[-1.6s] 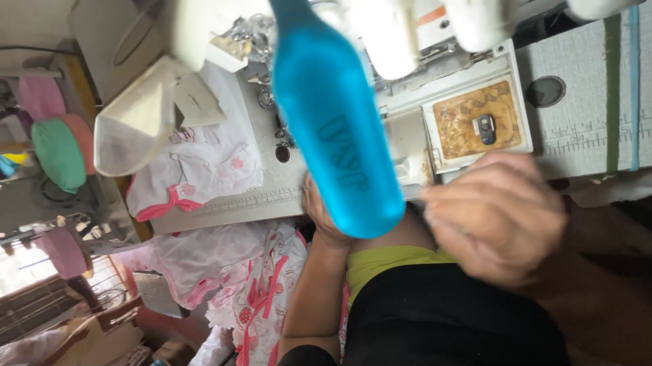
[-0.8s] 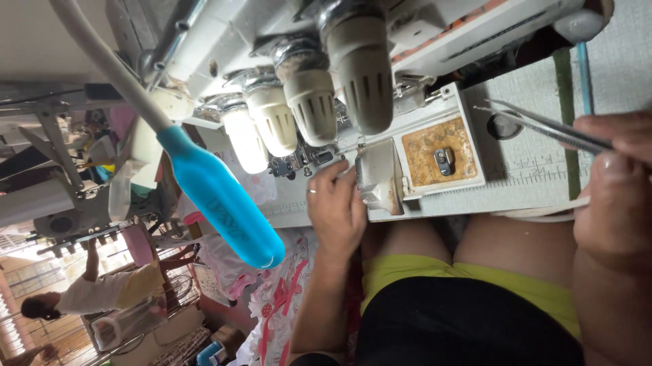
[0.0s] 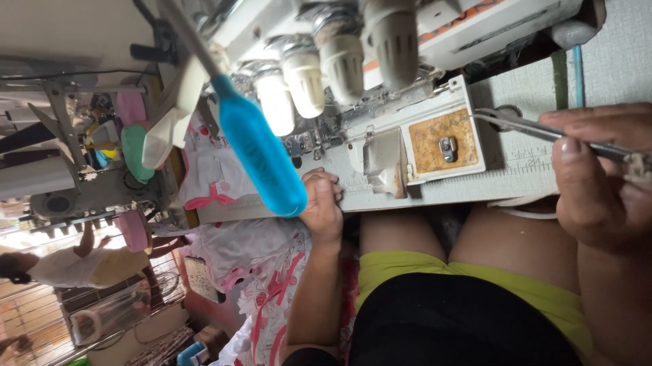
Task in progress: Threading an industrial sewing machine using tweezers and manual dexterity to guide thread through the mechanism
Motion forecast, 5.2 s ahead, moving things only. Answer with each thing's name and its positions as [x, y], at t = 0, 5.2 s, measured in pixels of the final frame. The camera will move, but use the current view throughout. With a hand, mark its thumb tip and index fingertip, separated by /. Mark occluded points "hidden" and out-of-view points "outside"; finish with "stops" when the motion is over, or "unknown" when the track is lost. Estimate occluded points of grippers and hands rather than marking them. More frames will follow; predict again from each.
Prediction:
right hand: [570, 136]/[571, 128] outside

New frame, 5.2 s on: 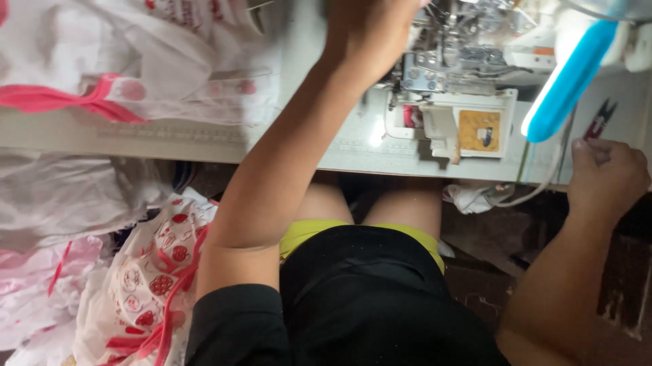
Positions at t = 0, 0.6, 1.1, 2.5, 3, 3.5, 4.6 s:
metal tweezers: hidden hidden [527, 213] [522, 104] [510, 74] [510, 83] [503, 120]
white sewing thread: hidden hidden hidden hidden [463, 22] [475, 57] [472, 49]
right hand: [583, 145]/[592, 143] [550, 157]/[564, 154] [598, 193]/[561, 209] [506, 83]/[516, 82] [500, 58]/[496, 65] [518, 77]/[519, 86] [514, 98]/[509, 87]

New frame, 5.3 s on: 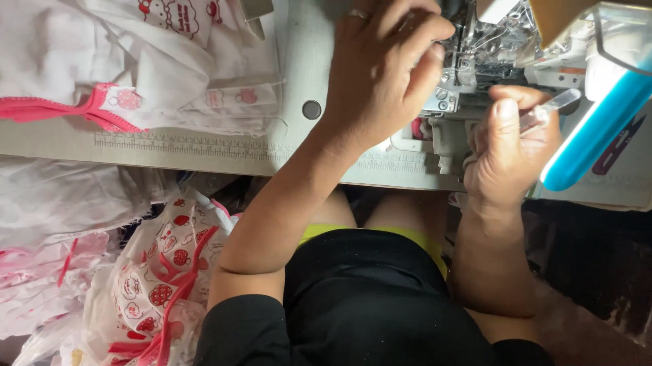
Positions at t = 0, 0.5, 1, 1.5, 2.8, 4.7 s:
metal tweezers: [536, 113] [603, 136] [577, 177] stops
dark red thread snips: [617, 146] [617, 146] outside [578, 168] [639, 162] [639, 162]
white sewing thread: [479, 43] [483, 61] [488, 79] [492, 97] [493, 60] [508, 79]
left hand: [431, 45]/[441, 36] [474, 83]/[460, 99] [471, 94]/[473, 104] [465, 99]/[459, 103] [451, 90]/[448, 109] unknown
right hand: [504, 99]/[496, 98] [600, 156]/[606, 123] [621, 150]/[634, 132] [481, 144]/[500, 138] [481, 92]/[473, 104] [495, 131]/[484, 144]

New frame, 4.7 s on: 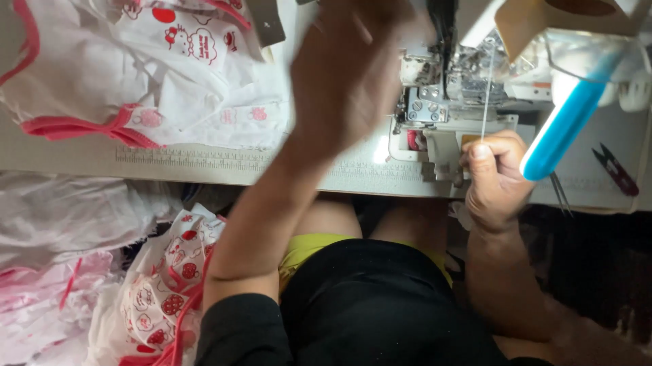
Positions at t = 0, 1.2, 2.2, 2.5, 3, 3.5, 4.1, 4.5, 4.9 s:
metal tweezers: [559, 190] [547, 169] [547, 170] [550, 171] [553, 173] [545, 169] [539, 199] [502, 157] [479, 137]
white sewing thread: [487, 97] [498, 75] [514, 72] [515, 73] hidden hidden [454, 65] stops
right hand: [479, 142]/[471, 154] [561, 169]/[564, 160] [534, 180]/[534, 173] [534, 181]/[533, 175] [565, 183]/[570, 178] [541, 182]/[555, 173] [586, 194]/[574, 188] [500, 149]/[530, 170] [471, 129]/[476, 143]

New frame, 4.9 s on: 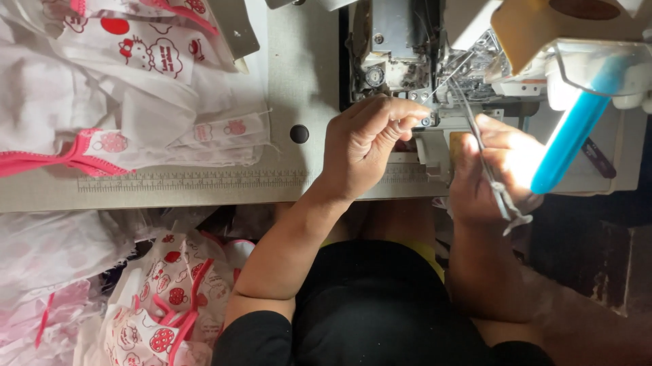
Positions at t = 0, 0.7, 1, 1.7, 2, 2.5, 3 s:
metal tweezers: [481, 147] [467, 155] [460, 148] [486, 205] [533, 245] [507, 237] [519, 232]
left hand: [408, 118]/[421, 114] [410, 117]/[422, 114] [413, 115]/[422, 114] [420, 138]/[434, 130] [400, 115]/[403, 115] [396, 11]/[398, 3] outside
right hand: [471, 137]/[476, 151] [454, 148]/[466, 163] [451, 132]/[457, 144] [465, 180]/[481, 190] [512, 217]/[507, 214] [499, 206]/[488, 199] [507, 202]/[510, 203]

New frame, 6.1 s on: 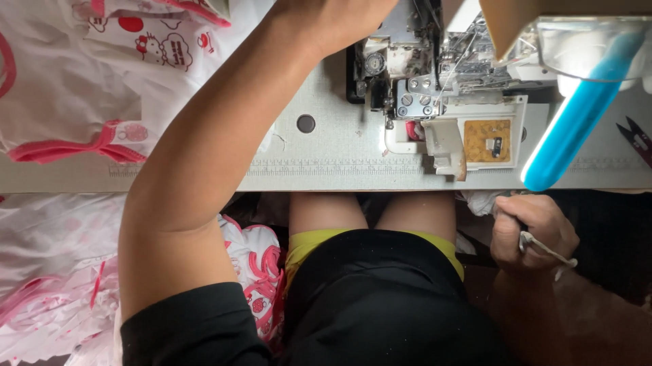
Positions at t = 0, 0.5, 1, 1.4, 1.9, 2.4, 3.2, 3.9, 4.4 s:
metal tweezers: [523, 236] [516, 224] [467, 156] [496, 177] [479, 172] [549, 229] [579, 232] [575, 198] [510, 156]
white sewing thread: [453, 73] [456, 66] [454, 69] [455, 68] [464, 93] [460, 94] [445, 78] [462, 63] [463, 61]
right hand: [512, 209]/[502, 201] [506, 197]/[495, 190] [443, 130]/[445, 121] [472, 153]/[465, 145] [446, 147]/[446, 162] [651, 195]/[622, 198] [594, 193]/[571, 213] [597, 198]/[572, 187] [517, 175]/[523, 168]

